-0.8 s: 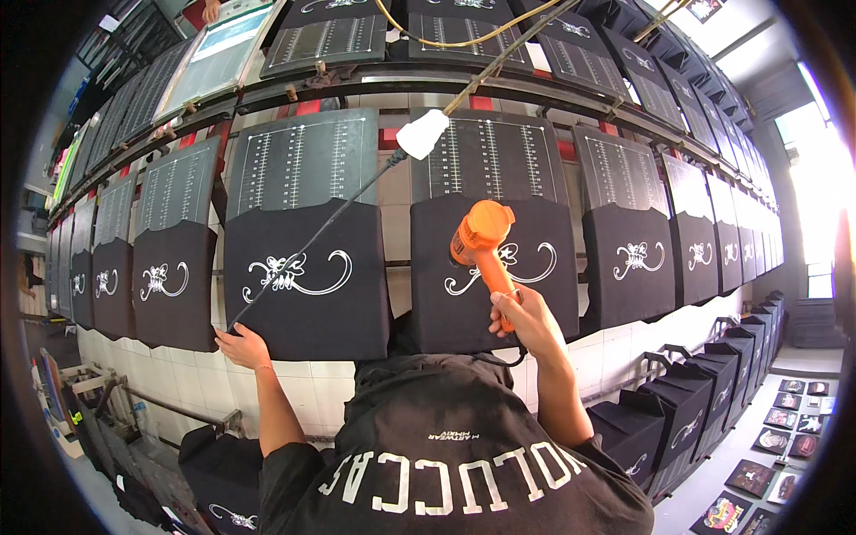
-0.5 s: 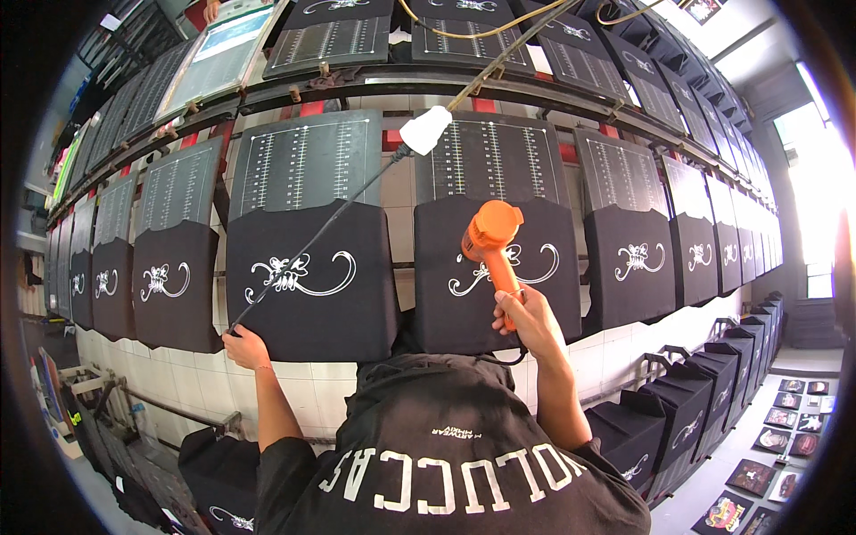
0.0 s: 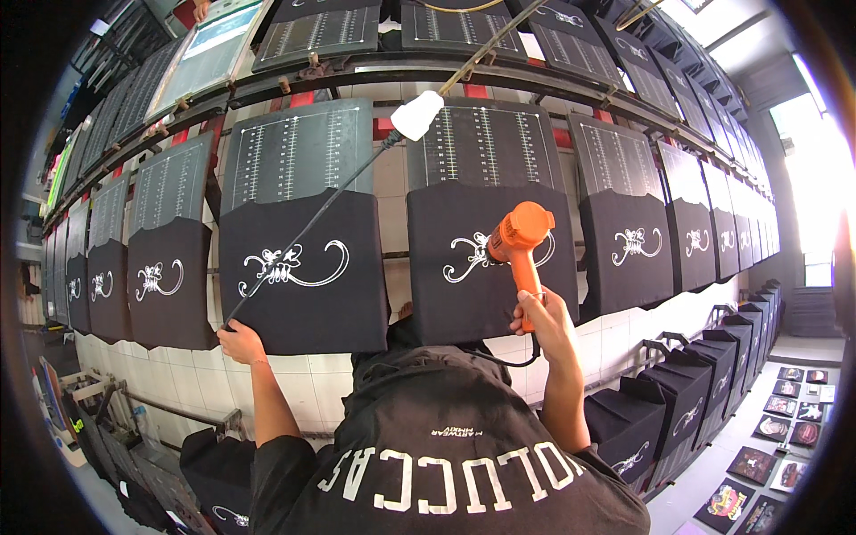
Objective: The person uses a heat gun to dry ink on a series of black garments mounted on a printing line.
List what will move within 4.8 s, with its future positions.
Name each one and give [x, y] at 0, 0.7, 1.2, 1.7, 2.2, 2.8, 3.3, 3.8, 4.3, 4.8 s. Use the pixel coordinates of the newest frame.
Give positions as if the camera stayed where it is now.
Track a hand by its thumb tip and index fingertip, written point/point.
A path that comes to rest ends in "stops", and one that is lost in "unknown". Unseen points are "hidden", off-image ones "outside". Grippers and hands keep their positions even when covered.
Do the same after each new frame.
orange heat gun: [522, 246] [517, 254] [508, 249] [495, 269] [480, 264] [458, 263] [324, 244] [313, 236] [328, 230] [339, 249]
power cord with white plug: [416, 116] [410, 112] [415, 116] [417, 110] [408, 108] [233, 169] [175, 94] [158, 185] [223, 156] [248, 178]
left hand: [230, 321]/[224, 329] [229, 321]/[223, 328] [229, 320]/[222, 328] [229, 320]/[224, 328] [229, 318]/[223, 325] [179, 357]/[182, 359] [121, 331]/[121, 332] [125, 340]/[126, 340] [135, 333]/[135, 334] [138, 325]/[137, 327]
right hand: [524, 289]/[520, 298] [525, 299]/[521, 309] [512, 298]/[511, 307] [509, 319]/[505, 323] [494, 314]/[491, 317] [464, 320]/[463, 321] [322, 296]/[331, 303] [307, 282]/[317, 290] [319, 277]/[327, 287] [328, 297]/[335, 306]

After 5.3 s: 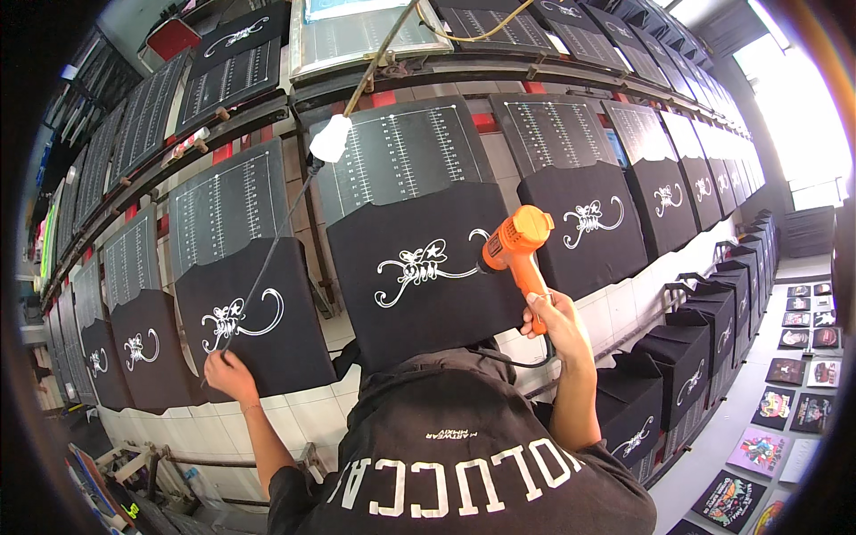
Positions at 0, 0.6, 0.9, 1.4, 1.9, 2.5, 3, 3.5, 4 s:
orange heat gun: [522, 249] [484, 264] [467, 257] [471, 231] [446, 239] [409, 247] [406, 248] [455, 250] [448, 266]
power cord with white plug: [330, 140] [200, 212] [88, 290] [153, 339] [209, 275] [234, 250] stops
left hand: [223, 352]/[220, 353] [182, 351]/[187, 359] [135, 389]/[141, 393] [182, 412]/[185, 415] [221, 384]/[215, 385] [225, 377]/[221, 386] stops
right hand: [527, 294]/[524, 301] [502, 312]/[498, 314] [488, 304]/[485, 306] [488, 277]/[487, 285] [470, 281]/[470, 289] [433, 290]/[436, 297] [426, 298]/[431, 300] [467, 297]/[470, 303] [470, 313]/[470, 316]

